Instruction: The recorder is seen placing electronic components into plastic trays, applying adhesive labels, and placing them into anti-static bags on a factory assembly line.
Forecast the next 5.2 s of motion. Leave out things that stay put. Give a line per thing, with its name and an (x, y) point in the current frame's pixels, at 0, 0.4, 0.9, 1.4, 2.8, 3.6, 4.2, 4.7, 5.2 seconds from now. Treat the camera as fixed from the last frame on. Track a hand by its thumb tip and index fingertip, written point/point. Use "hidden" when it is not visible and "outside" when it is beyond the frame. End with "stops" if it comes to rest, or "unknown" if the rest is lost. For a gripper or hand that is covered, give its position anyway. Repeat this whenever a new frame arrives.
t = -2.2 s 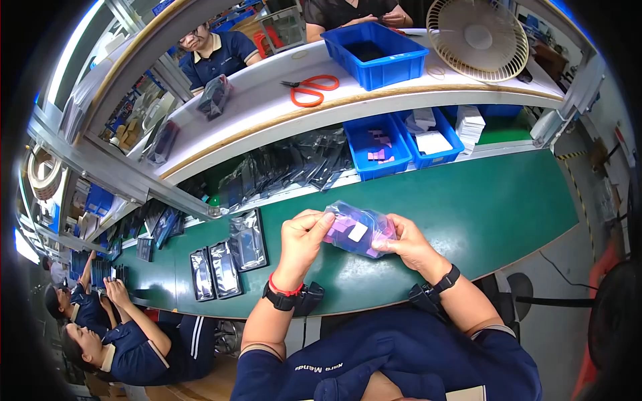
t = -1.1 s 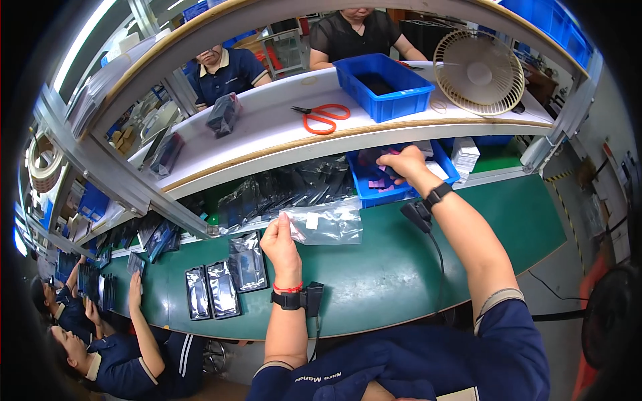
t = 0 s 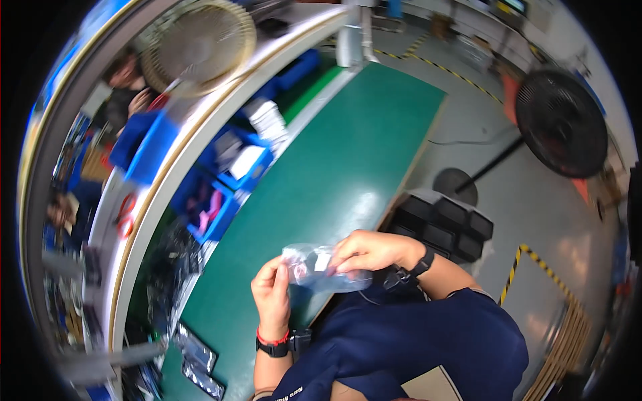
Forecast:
clear anti-static bag: (323, 268) (398, 223) hidden hidden hidden hidden hidden hidden hidden
stack of black trays: hidden hidden hidden hidden hidden (340, 175) (327, 172) (320, 226) (318, 181)
left hand: (283, 266)/(289, 259) (335, 276)/(327, 253) (362, 260)/(365, 213) (358, 260)/(377, 210) (364, 256)/(382, 211) (321, 203)/(291, 182) (381, 241)/(345, 209) (360, 270)/(323, 256) (370, 254)/(351, 208)
right hand: (342, 274)/(333, 275) (392, 195)/(388, 191) (390, 236)/(395, 232) (393, 261)/(399, 257) (412, 240)/(409, 240) (434, 180)/(423, 190) (388, 239)/(386, 232) (324, 191)/(319, 185) (389, 228)/(383, 222)

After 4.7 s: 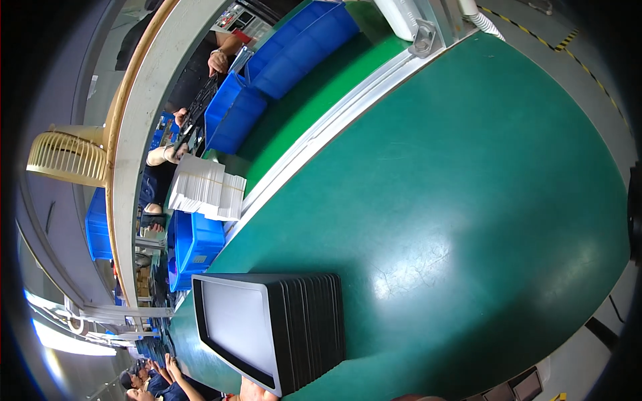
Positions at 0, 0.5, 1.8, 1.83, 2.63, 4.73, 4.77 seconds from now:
stack of black trays: (269, 329) (281, 280) (277, 291) (268, 294) (230, 299) (200, 334) (200, 334)
second stack of black trays: hidden hidden (429, 124) (414, 130) (266, 246) stops
left hand: (282, 392)/(263, 354) (296, 391)/(282, 352) (244, 337)/(229, 327) (232, 336)/(226, 327) (219, 332)/(232, 324) (191, 343)/(198, 352) (194, 342)/(199, 350)
right hand: (388, 215)/(385, 204) (441, 301)/(439, 290) (460, 115)/(532, 120) (449, 120)/(532, 118) (237, 251)/(255, 267) (198, 335)/(203, 339) (198, 333)/(202, 337)

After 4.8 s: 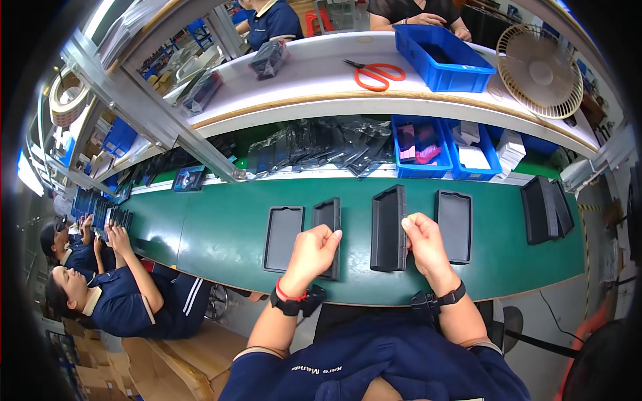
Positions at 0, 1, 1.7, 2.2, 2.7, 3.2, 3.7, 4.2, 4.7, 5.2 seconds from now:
stack of black trays: (453, 227) (457, 227) (437, 238) (466, 238) (489, 240) (494, 244) hidden hidden hidden hidden
second stack of black trays: (541, 211) (541, 211) (541, 211) (541, 211) (541, 211) (541, 211) (541, 211) (529, 202) (540, 211) (543, 215)
black plastic tray: hidden (331, 221) (372, 228) stops
black plastic tray: hidden hidden hidden hidden hidden hidden (466, 236) (369, 231) stops
black plastic tray: hidden hidden hidden hidden hidden hidden hidden hidden (527, 203) (526, 221)
left hand: (345, 232)/(334, 244) (348, 269)/(354, 234) (430, 237)/(425, 237) (465, 234)/(453, 240) (486, 230)/(474, 242) (497, 237)/(485, 249) (484, 248)/(472, 236) (509, 237)/(501, 225) (525, 219)/(515, 221) (525, 237)/(516, 242)
right hand: (396, 223)/(395, 230) (474, 223)/(480, 220) (438, 235)/(439, 241) (473, 232)/(471, 238) (499, 233)/(496, 237) (495, 233)/(493, 238) (526, 234)/(525, 240) (532, 212)/(535, 219) (554, 211)/(554, 218) (536, 228)/(534, 233)

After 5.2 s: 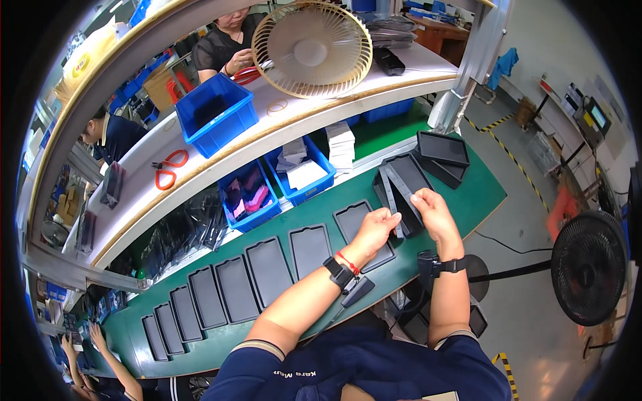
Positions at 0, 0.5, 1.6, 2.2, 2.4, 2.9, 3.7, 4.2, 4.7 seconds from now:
stack of pink and purple films: (248, 195) (248, 195) (248, 195) (250, 197) (262, 186) (264, 190) (170, 321) (162, 373) (155, 366)
black plastic tray: (387, 204) (348, 217) (309, 246) stops
black plastic tray: (403, 198) (375, 217) (387, 216) (390, 211) stops
left hand: (401, 215)/(393, 226) (364, 233)/(354, 242) (376, 237)/(363, 242) (192, 313)/(180, 311) (153, 337)/(141, 348) (154, 332)/(141, 334) (171, 324)/(182, 315) (162, 374)/(164, 368) (155, 365)/(157, 359)
right hand: (413, 197)/(413, 203) (383, 211)/(384, 218) (403, 215)/(410, 208) (240, 189)/(246, 173) (248, 181)/(250, 169) (246, 185)/(248, 173) (166, 307)/(159, 301) (131, 310)/(129, 298) (146, 322)/(141, 309)

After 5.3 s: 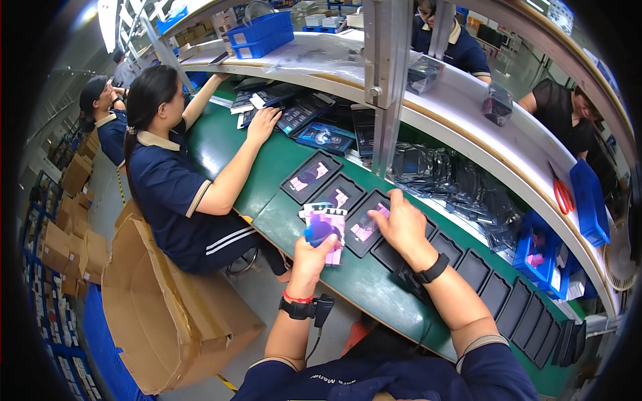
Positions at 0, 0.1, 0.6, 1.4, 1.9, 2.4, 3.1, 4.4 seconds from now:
stack of pink and purple films: (323, 231) (348, 233) (398, 246) (452, 268) (489, 287) (517, 304) (530, 309) (544, 254)
left hand: (335, 236)/(336, 233) (354, 239)/(354, 235) (400, 257)/(402, 250) (451, 277)/(455, 272) (486, 295)/(489, 290) (511, 310)/(514, 306) (523, 317)/(525, 315) (533, 260)/(540, 235)
right hand: (373, 220)/(387, 201) (365, 230)/(373, 216) (408, 254)/(418, 238) (466, 281)/(479, 278) (492, 297)/(496, 301) (514, 310)/(515, 312) (537, 328)/(541, 331) (559, 243)/(569, 239)

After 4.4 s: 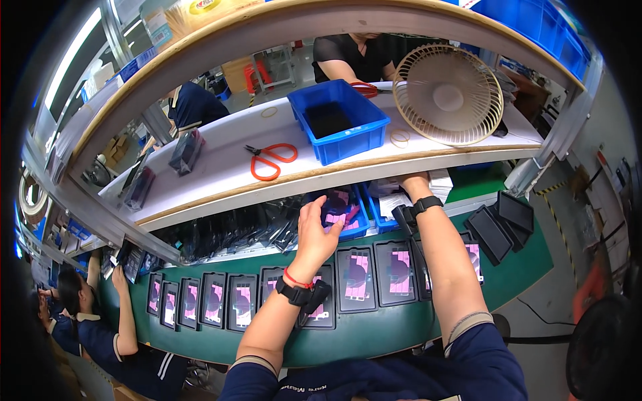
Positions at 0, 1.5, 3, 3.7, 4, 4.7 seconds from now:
stack of white cards: (394, 204) (194, 328) (170, 341) (196, 323) (197, 321) (216, 312)
left hand: (337, 223)/(321, 198) (197, 331)/(193, 320) (176, 339)/(172, 334) (198, 321)/(198, 312) (199, 319)/(201, 312) (219, 311)/(222, 305)
right hand: (388, 165)/(400, 149) (206, 322)/(208, 318) (157, 309)/(164, 302) (199, 313)/(205, 311) (216, 300)/(220, 301) (254, 294)/(263, 290)

